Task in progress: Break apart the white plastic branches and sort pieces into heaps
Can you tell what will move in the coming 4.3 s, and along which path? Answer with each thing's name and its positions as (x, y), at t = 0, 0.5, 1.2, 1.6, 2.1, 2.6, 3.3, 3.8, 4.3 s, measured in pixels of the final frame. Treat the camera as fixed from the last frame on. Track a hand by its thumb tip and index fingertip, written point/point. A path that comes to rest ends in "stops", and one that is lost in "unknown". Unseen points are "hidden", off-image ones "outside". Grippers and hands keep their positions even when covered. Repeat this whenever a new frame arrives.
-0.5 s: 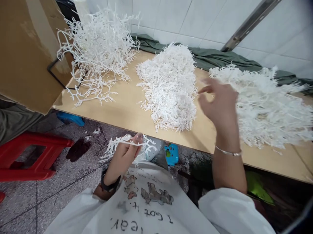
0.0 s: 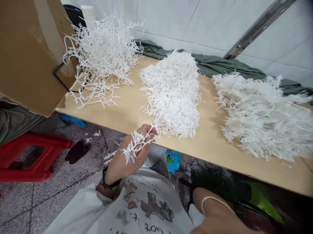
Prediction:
white plastic branch: (137, 144) (136, 151) (130, 144) (132, 153) (136, 153) (124, 149) (137, 148) (135, 149) (126, 166)
left hand: (153, 140)/(158, 140) (145, 140)/(152, 127) (130, 146)/(137, 146) (139, 149)/(134, 168) (146, 152)/(139, 169) (130, 141)/(131, 166) (144, 142)/(149, 162) (142, 143)/(144, 161) (126, 156)/(131, 177)

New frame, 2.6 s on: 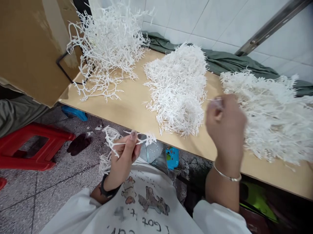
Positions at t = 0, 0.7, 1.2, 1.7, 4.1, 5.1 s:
white plastic branch: (126, 142) (139, 141) (137, 143) (127, 158) (123, 144) (150, 167)
left hand: (132, 134)/(133, 158) (147, 135)/(150, 155) (144, 136)/(145, 155) (128, 149)/(132, 169) (63, 104)/(89, 122) (107, 133)/(111, 135)
right hand: (201, 106)/(202, 102) (174, 146)/(157, 124) (160, 141)/(160, 158) (257, 110)/(242, 129) (180, 113)/(178, 108) (170, 144)/(137, 152)

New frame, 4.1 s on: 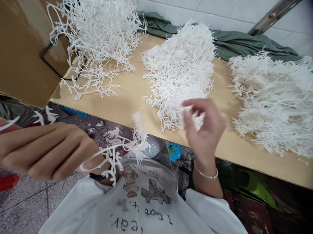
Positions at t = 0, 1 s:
white plastic branch: (120, 148) (151, 172)
left hand: (40, 108)/(77, 128) (103, 135)/(108, 136)
right hand: (184, 110)/(181, 103) (172, 150)/(135, 159)

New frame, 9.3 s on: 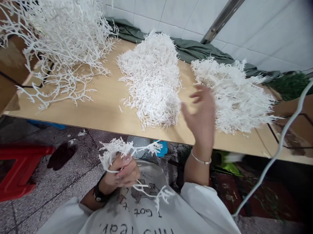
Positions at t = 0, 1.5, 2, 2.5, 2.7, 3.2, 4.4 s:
white plastic branch: (126, 155) (141, 153) (132, 154) (124, 156) (122, 154) (131, 152) (137, 172)
left hand: (129, 156)/(117, 176) (148, 156)/(133, 174) unknown
right hand: (187, 99)/(187, 96) (196, 122)/(180, 136) (165, 107)/(166, 104) (135, 144)/(129, 137) (131, 148)/(126, 138) (140, 147)/(145, 145) (210, 127)/(191, 141)

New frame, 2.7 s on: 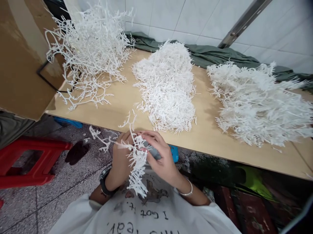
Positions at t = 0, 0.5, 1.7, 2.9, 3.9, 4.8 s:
white plastic branch: (135, 153) (144, 151) (149, 170) (145, 156) (142, 150) (146, 147)
left hand: (144, 144)/(146, 140) (136, 153)/(139, 146) (133, 152)/(134, 167) (160, 149)/(152, 158) (157, 140)/(155, 155) (159, 137)/(164, 137)
right hand: (144, 148)/(139, 138) (152, 148)/(157, 146) (228, 133)/(206, 146) (159, 137)/(166, 152) (158, 140)/(152, 142) (192, 103)/(188, 104)

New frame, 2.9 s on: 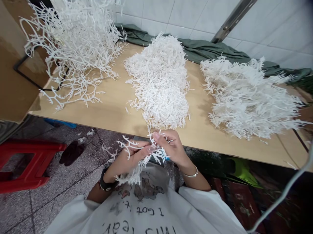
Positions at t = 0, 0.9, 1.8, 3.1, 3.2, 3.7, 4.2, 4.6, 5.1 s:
white plastic branch: (138, 156) (134, 150) (139, 147) (141, 147) (141, 147) (147, 161) (139, 150) (142, 144) (148, 157)
left hand: (153, 148)/(145, 158) (150, 139)/(148, 154) (151, 136)/(157, 135) (155, 131)/(153, 139) (155, 131)/(154, 138) unknown
right hand: (152, 136)/(159, 151) (150, 140)/(144, 142) (184, 100)/(180, 101) (170, 104)/(166, 99) (163, 116)/(156, 116) (163, 135)/(165, 152) (184, 105)/(190, 98) (182, 110)/(164, 113) (168, 142)/(173, 157)

